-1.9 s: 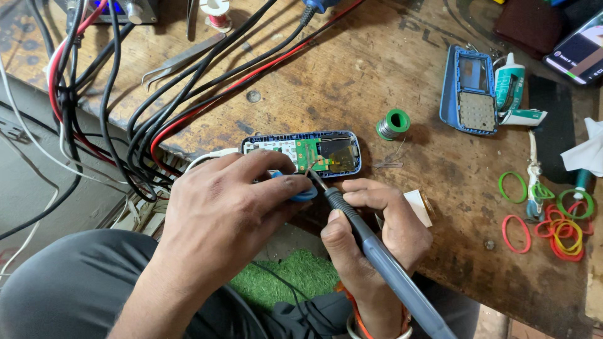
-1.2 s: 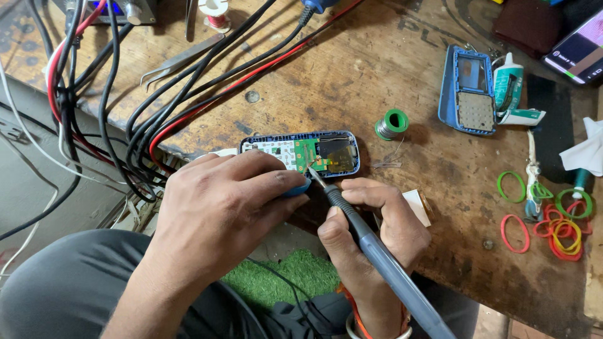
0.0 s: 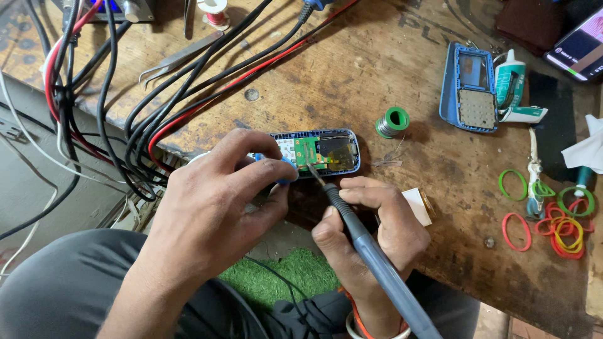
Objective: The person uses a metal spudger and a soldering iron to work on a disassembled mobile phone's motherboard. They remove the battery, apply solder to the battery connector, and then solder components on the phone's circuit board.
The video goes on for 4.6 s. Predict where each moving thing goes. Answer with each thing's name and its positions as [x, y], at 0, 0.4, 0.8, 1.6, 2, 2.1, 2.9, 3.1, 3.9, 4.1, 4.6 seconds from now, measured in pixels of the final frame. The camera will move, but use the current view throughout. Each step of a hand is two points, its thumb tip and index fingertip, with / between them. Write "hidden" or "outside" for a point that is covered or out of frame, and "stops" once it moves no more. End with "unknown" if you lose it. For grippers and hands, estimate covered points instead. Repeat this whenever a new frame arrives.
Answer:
blue desoldering wick spool: [275, 170] [277, 169] [283, 171] [260, 166] [259, 164] [255, 161] [254, 161] [254, 162] hidden hidden hidden
right hand: [316, 214]/[349, 192] [310, 215]/[346, 194] [322, 215]/[352, 193] [317, 219]/[348, 196] [316, 217]/[348, 197] [311, 219]/[347, 196] [318, 217]/[348, 193] [327, 202]/[357, 180] [319, 205]/[345, 189] [322, 202]/[346, 188] [328, 199]/[347, 187]

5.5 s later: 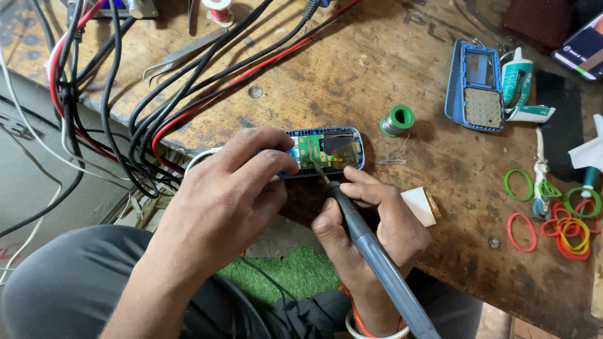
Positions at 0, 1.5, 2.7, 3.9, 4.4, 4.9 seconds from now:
grey-blue soldering iron: [374, 253] [372, 252] [369, 241] [368, 244] [367, 245] [399, 232]
blue desoldering wick spool: [284, 161] [277, 158] [269, 152] [249, 147] [241, 144] [223, 135]
left hand: [282, 189]/[289, 165] [282, 189]/[287, 164] [282, 189]/[288, 161] [272, 175]/[273, 154] [267, 172]/[268, 150] [259, 160]/[253, 136]
right hand: [314, 208]/[349, 186] [318, 201]/[348, 183] [321, 197]/[350, 184] [310, 202]/[348, 181] [311, 207]/[347, 185] [343, 194]/[365, 171]

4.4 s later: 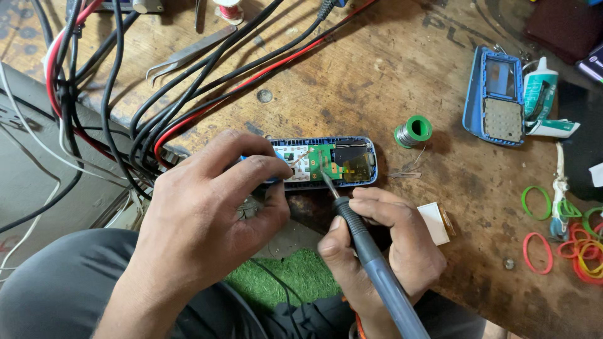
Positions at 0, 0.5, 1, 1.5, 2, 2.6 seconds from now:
grey-blue soldering iron: [382, 274] [416, 261] [448, 201] [437, 201] [440, 210] [440, 212]
blue desoldering wick spool: [253, 161] [234, 151] [222, 146] stops
left hand: [278, 191]/[281, 169] [270, 177]/[266, 153] [289, 201]/[262, 139] [285, 199]/[267, 141] stops
right hand: [323, 229]/[362, 207] [357, 216]/[381, 193] [373, 173]/[380, 162] [362, 171]/[375, 160] [363, 176]/[373, 165] [369, 178]/[375, 166]

